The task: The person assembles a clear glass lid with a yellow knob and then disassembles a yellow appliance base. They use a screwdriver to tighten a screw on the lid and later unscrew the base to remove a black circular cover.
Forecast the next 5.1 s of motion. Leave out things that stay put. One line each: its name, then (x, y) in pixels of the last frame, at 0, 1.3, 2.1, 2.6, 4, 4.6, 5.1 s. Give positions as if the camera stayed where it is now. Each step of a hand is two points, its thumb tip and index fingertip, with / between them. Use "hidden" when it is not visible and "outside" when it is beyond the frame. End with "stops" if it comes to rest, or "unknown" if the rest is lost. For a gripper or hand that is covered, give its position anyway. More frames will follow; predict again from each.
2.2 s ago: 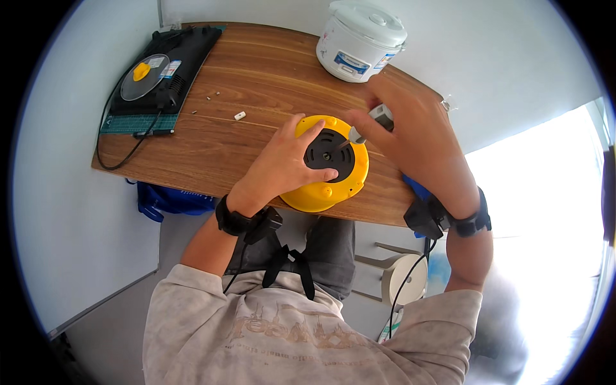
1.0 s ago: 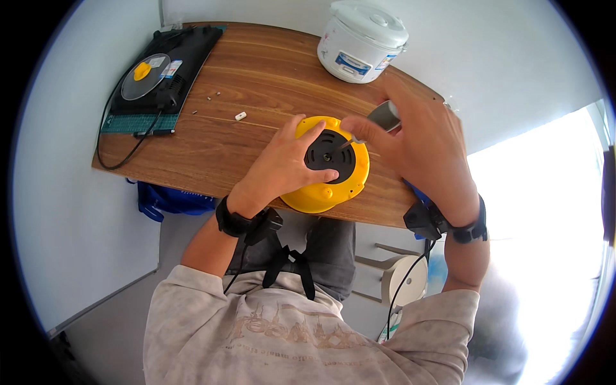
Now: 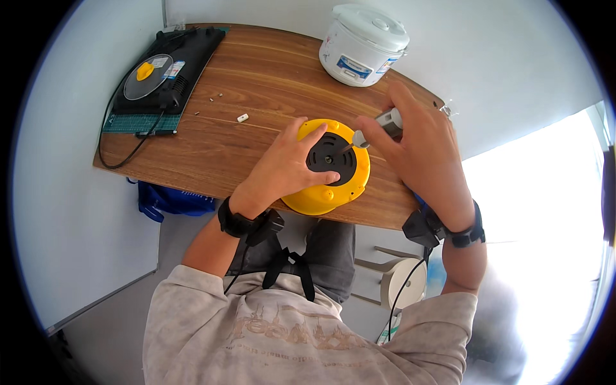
grey-handled screwdriver: (363, 138) (370, 129) (370, 131) (373, 134) (369, 130) (372, 129) (375, 127)
right hand: (362, 133)/(386, 113) (363, 131)/(380, 106) (370, 132)/(385, 107) (369, 130)/(388, 106) (377, 136)/(387, 107) (367, 133)/(379, 108) (366, 130)/(386, 106)

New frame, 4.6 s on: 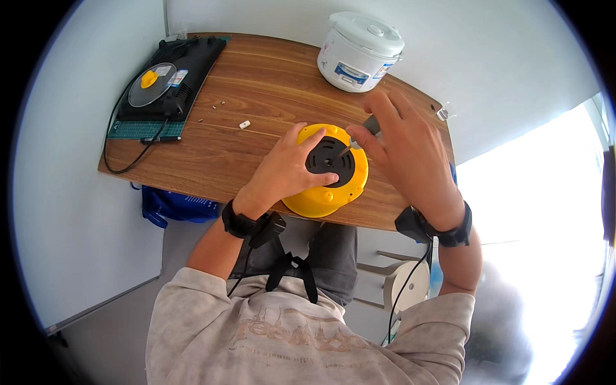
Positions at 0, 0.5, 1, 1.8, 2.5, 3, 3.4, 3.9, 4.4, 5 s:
right hand: (362, 134)/(372, 110) (361, 132)/(379, 108) (363, 137)/(381, 113) (369, 134)/(382, 116) (368, 133)/(376, 105) (361, 140)/(372, 106) (356, 140)/(373, 108) (360, 137)/(374, 106) (354, 129)/(374, 98) (357, 137)/(370, 104)

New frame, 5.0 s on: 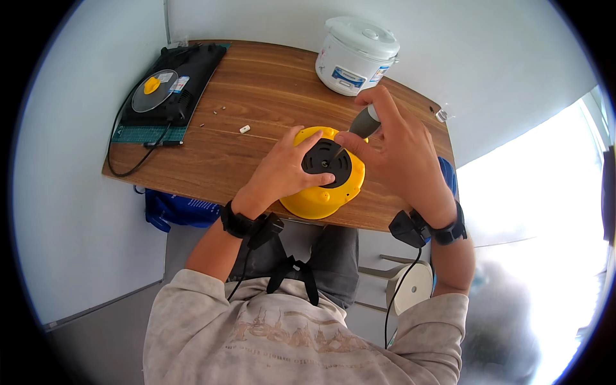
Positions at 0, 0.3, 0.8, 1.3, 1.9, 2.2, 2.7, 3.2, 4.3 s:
right hand: (351, 137)/(363, 105) (369, 128)/(383, 101) (367, 129)/(380, 104) (355, 124)/(375, 101) (343, 142)/(361, 107) (351, 134)/(365, 98) (357, 124)/(373, 89) (364, 119)/(379, 94) (357, 130)/(370, 98)

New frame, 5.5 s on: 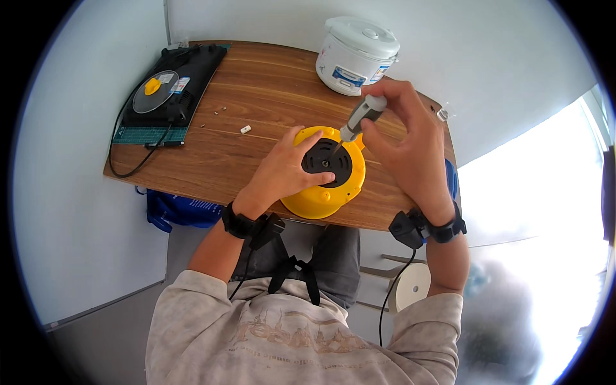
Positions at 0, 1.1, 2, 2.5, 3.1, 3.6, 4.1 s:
grey-handled screwdriver: (353, 127) (348, 131) (350, 126) (351, 126) (355, 131) (366, 142) (429, 158)
right hand: (359, 124)/(375, 95) (352, 134)/(359, 105) (361, 125)/(370, 97) (366, 126)/(371, 98) (366, 133)/(370, 105) (379, 149)/(387, 122) (454, 172)/(488, 160)

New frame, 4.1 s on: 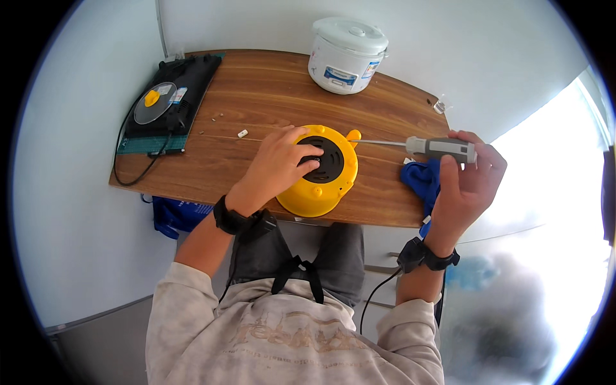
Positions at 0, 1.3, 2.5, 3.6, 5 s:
grey-handled screwdriver: (416, 145) (417, 178) (411, 177) (406, 168) (398, 172)
small metal screw: hidden (316, 160) (316, 160) (246, 121) (216, 144)
left hand: (314, 165)/(317, 151) (315, 155)/(311, 151) (311, 152)/(309, 150) (240, 120)/(246, 126) (211, 137)/(204, 144)
right hand: (443, 158)/(477, 142) (435, 169)/(462, 152) (427, 167)/(453, 150) (428, 157)/(453, 137) (415, 167)/(441, 153)

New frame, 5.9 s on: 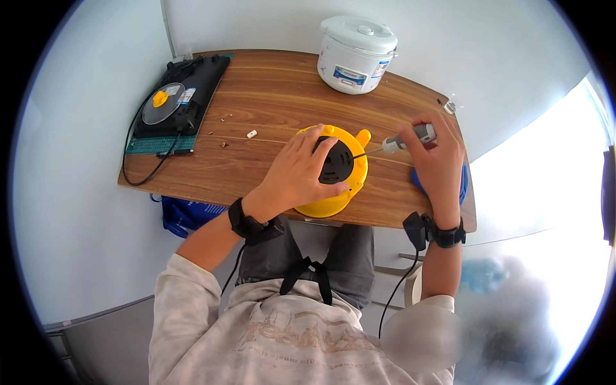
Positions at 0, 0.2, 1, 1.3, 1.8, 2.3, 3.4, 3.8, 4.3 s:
grey-handled screwdriver: (393, 144) (398, 144) (389, 179) (384, 178) (371, 196) (392, 225) (384, 228) (394, 226) (374, 224)
black round vented cover: (330, 161) (330, 161) (332, 158) (330, 151) (272, 127) (237, 179) (241, 176) (244, 175) (237, 173)
left hand: (341, 183)/(331, 139) (336, 181)/(332, 142) (333, 178)/(336, 143) (331, 168)/(337, 138) (268, 127)/(275, 115) (234, 175)/(234, 159) (241, 181)/(232, 163) (245, 167)/(236, 148) (272, 142)/(285, 148)
right hand: (400, 129)/(418, 129) (409, 127)/(417, 132) (391, 187)/(399, 184) (388, 188)/(395, 184) (375, 212)/(390, 202) (392, 236)/(397, 236) (384, 238)/(386, 241) (397, 234)/(384, 240) (358, 231)/(358, 222)

